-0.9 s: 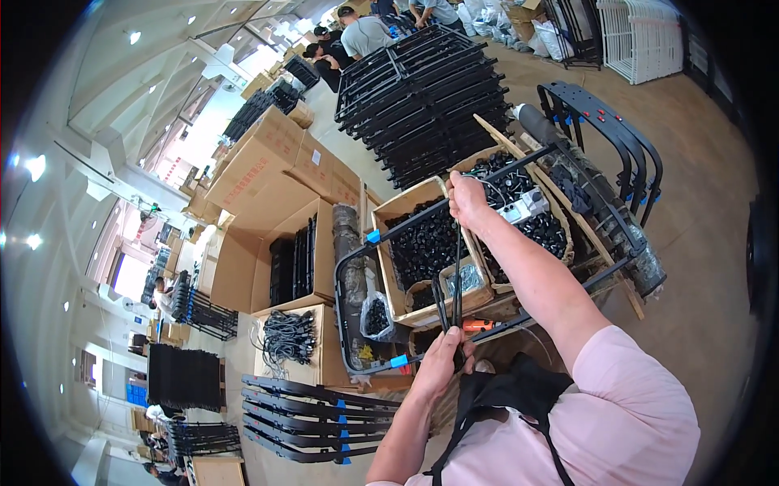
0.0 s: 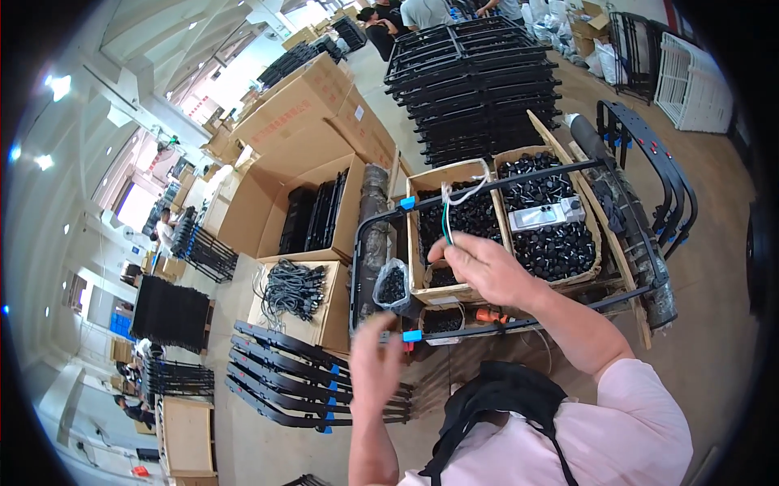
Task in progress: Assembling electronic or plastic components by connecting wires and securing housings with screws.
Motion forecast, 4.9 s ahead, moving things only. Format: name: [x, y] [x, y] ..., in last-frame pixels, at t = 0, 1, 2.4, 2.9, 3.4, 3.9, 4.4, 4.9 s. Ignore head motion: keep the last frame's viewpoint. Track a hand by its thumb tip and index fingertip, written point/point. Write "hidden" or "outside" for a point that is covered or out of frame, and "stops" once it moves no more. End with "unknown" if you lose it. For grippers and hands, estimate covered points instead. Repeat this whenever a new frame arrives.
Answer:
black power cable with exposed wire ends: [452, 252] [410, 342] [401, 372] [413, 366] [398, 366] stops
left hand: [397, 341]/[392, 320] [396, 316]/[418, 314] [383, 357]/[395, 356] [400, 353]/[409, 350] [388, 351]/[398, 349] [390, 349]/[400, 351] [382, 349]/[387, 350] [397, 375]/[396, 366]
right hand: [449, 251]/[438, 261] [410, 359]/[413, 354] [404, 369]/[409, 372] [417, 367]/[428, 371] [403, 365]/[413, 371] [401, 366]/[408, 373] [394, 358]/[397, 368] [391, 346]/[388, 356]

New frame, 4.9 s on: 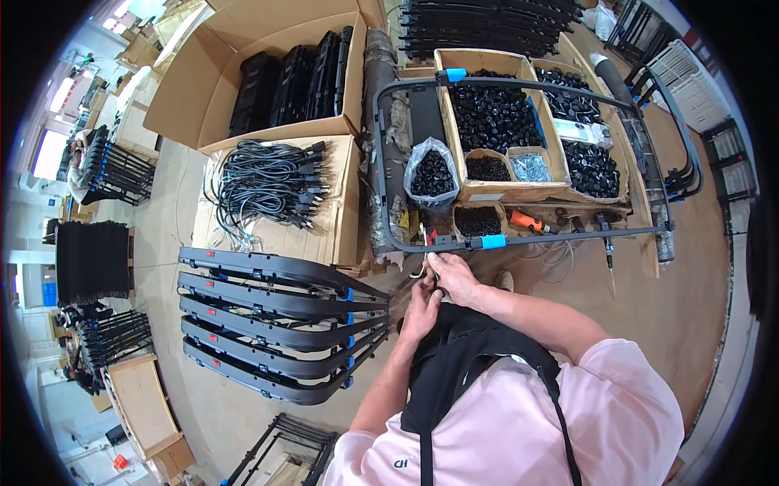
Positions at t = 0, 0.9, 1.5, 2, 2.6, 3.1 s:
black power cable with exposed wire ends: [431, 275] [426, 263] [425, 263] [415, 231] [414, 228] [412, 216]
left hand: [436, 292]/[427, 280] [425, 284]/[435, 291] [424, 296]/[431, 302] [423, 260]/[427, 266] [427, 262]/[432, 265] [430, 260]/[436, 264]
right hand: [430, 255]/[423, 268] [417, 232]/[421, 239] [407, 208]/[409, 219] [420, 192]/[428, 195] [393, 195]/[404, 205] [427, 188]/[429, 191]

